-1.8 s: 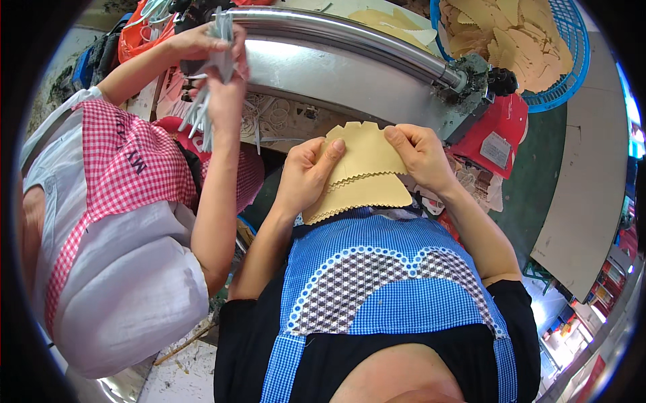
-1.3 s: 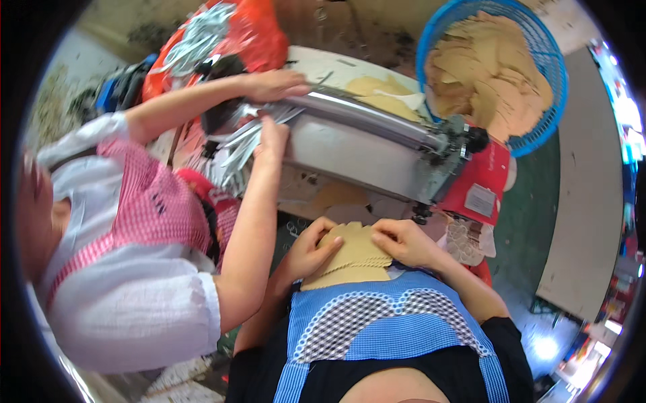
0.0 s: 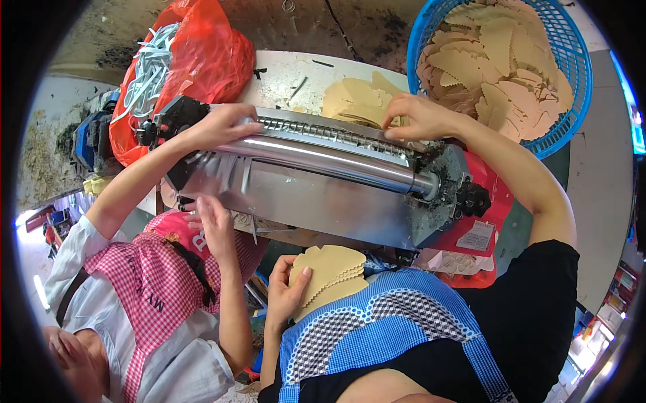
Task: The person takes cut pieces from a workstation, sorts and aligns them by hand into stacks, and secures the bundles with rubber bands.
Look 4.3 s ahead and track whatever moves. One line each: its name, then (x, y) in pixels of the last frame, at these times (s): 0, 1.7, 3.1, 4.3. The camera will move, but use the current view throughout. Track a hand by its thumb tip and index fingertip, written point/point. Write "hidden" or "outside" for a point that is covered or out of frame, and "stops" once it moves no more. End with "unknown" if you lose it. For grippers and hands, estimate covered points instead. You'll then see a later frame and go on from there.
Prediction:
small stack of tan cut pieces: (328, 276) (333, 280) (336, 259) (339, 245)
left hand: (310, 268)/(304, 260) (323, 276)/(319, 266) (326, 244)/(322, 244) (328, 258)/(330, 239)
right hand: (394, 128)/(387, 120) (393, 225)/(389, 228) (352, 235)/(356, 234) (362, 225)/(368, 231)

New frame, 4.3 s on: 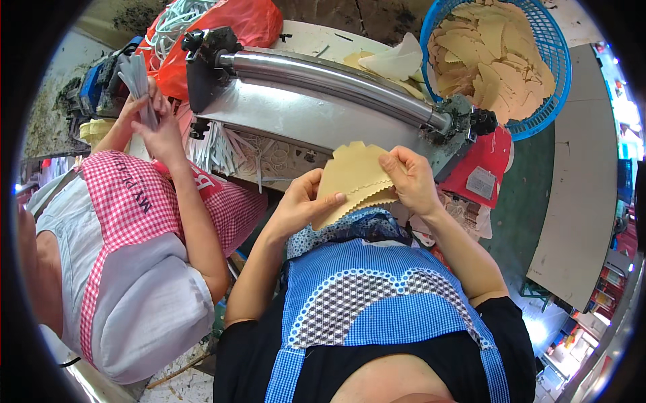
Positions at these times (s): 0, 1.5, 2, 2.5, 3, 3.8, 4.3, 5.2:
white cut piece: (396, 60) (396, 60) (396, 60) (372, 62) (374, 69) hidden hidden hidden
left hand: (344, 193)/(343, 180) (334, 170)/(335, 173) (313, 187)/(313, 182) (306, 202)/(305, 199) (306, 207)/(303, 205) (312, 210)/(310, 207) (312, 216)/(310, 213) (326, 186)/(316, 161)
right hand: (380, 160)/(382, 172) (369, 177)/(361, 184) (439, 67)/(423, 80) (388, 82)/(384, 80) (390, 71)/(375, 59) (395, 91)/(388, 79) (400, 102)/(390, 82) (406, 243)/(415, 244)

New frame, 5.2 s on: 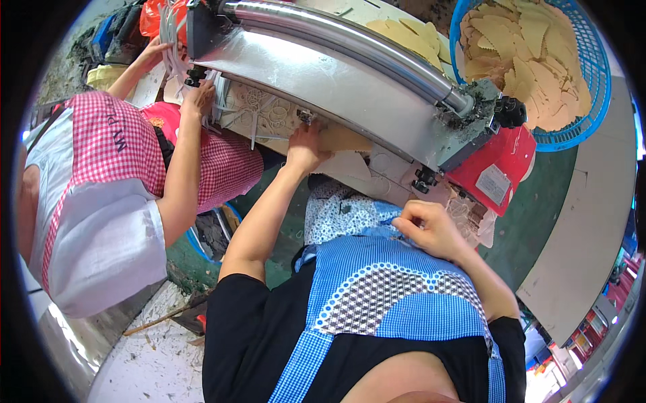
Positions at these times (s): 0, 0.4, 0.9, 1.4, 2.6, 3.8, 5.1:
thick stack of tan and white cut pieces: (341, 139) (348, 160) (348, 172) (357, 160) (363, 153) (349, 202) (289, 171)
tan serrated cut piece: hidden hidden hidden hidden hidden (370, 155) (383, 106)
left hand: (326, 150)/(319, 123) (331, 169)/(328, 142) (337, 172)/(333, 157) (344, 165)/(345, 138) (353, 159)/(327, 141) (347, 208)/(350, 163) (286, 171)/(291, 177)
right hand: (398, 224)/(408, 227) (382, 181)/(388, 170) (359, 176)/(357, 166) (365, 166)/(363, 144) (383, 185)/(386, 172) (404, 161)/(393, 174) (406, 138)/(393, 149)

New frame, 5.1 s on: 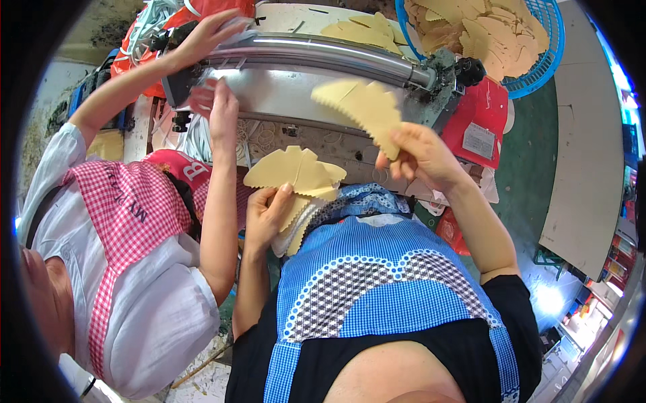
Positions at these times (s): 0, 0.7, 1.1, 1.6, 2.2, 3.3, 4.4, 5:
thick stack of tan and white cut pieces: (296, 189) (319, 173) (319, 179) (321, 173) (337, 194) (315, 202) (279, 204) (284, 196)
tan serrated cut piece: (363, 109) (379, 124) (390, 113) (376, 84) hidden hidden hidden hidden
tan cut piece with white back: hidden hidden hidden hidden hidden hidden (336, 162) (337, 146)
left hand: (293, 190)/(298, 194) (317, 176)/(301, 145) (307, 175)/(296, 159) (302, 165)/(294, 166) (326, 166)/(325, 154) (303, 180)/(297, 182) (257, 189)/(260, 191) (263, 181)/(269, 174)
right hand: (391, 131)/(382, 144) (394, 134)/(389, 129) (405, 137)/(404, 134) (392, 97)/(381, 95) (365, 150)/(373, 161) (387, 120)/(381, 127) (360, 177)/(357, 170) (335, 180)/(328, 165)

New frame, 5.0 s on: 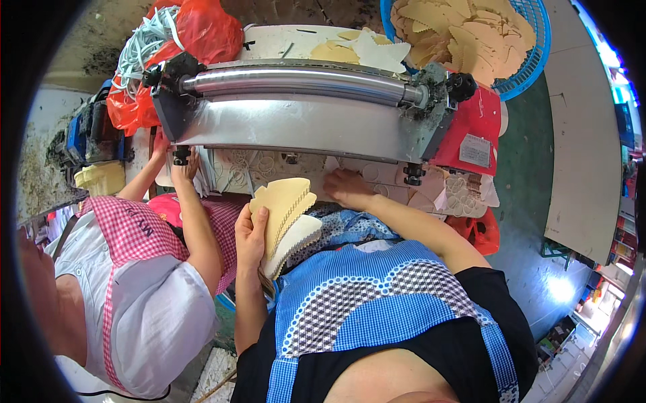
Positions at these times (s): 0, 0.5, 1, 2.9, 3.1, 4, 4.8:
thick stack of tan and white cut pieces: (285, 222) (303, 213) (332, 210) (333, 214) (325, 217) (342, 202) (344, 223)
tan cut piece with white back: (332, 165) (354, 126) hidden hidden hidden hidden hidden
left hand: (263, 209)/(268, 202) (280, 201)/(280, 199) (322, 194)/(323, 192) (329, 201)/(318, 195) (320, 210)/(310, 201) (331, 205)/(325, 189) (324, 229)/(329, 212)
right hand: (334, 199)/(325, 185) (374, 123)/(372, 127) (353, 168)/(362, 174) (364, 153)/(359, 152) (394, 123)/(385, 128) (380, 165)/(381, 165) (370, 201)/(353, 196)

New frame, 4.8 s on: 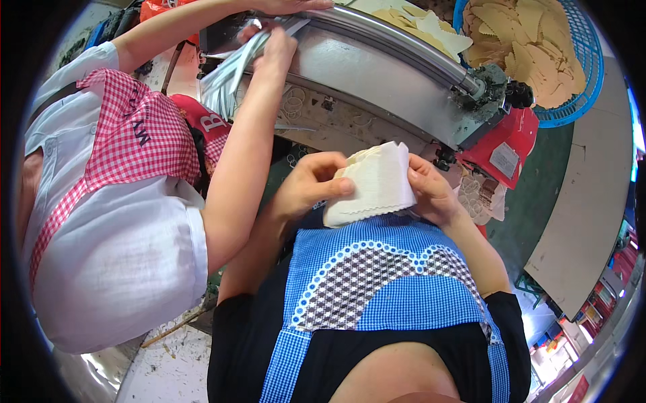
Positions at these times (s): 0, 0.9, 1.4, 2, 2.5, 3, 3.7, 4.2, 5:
thick stack of tan and white cut pieces: (370, 184) (357, 178) (358, 176) (384, 171) (357, 165) (357, 162) (341, 161) (354, 156) (351, 160)
white cut piece: (444, 34) (444, 34) (444, 34) (444, 34) (444, 34) (444, 34) (433, 42) (425, 36) (426, 24)
tan serrated cut piece: hidden hidden hidden hidden (369, 139) (415, 87) (426, 42) stops
left hand: (350, 184)/(357, 168) (381, 183)/(361, 162) (374, 176)/(362, 156) (386, 165)/(384, 148) (342, 143)/(344, 144) (340, 140)/(332, 144) (316, 148)/(318, 152) (332, 143)/(332, 146) (327, 149)/(329, 152)
right hand: (404, 169)/(385, 160) (365, 202)/(376, 162) (394, 171)/(393, 157) (424, 142)/(423, 146) (432, 94)/(421, 90) (439, 98)/(423, 99) (443, 55)/(448, 56) (439, 48)/(435, 42) (425, 51)/(417, 39)

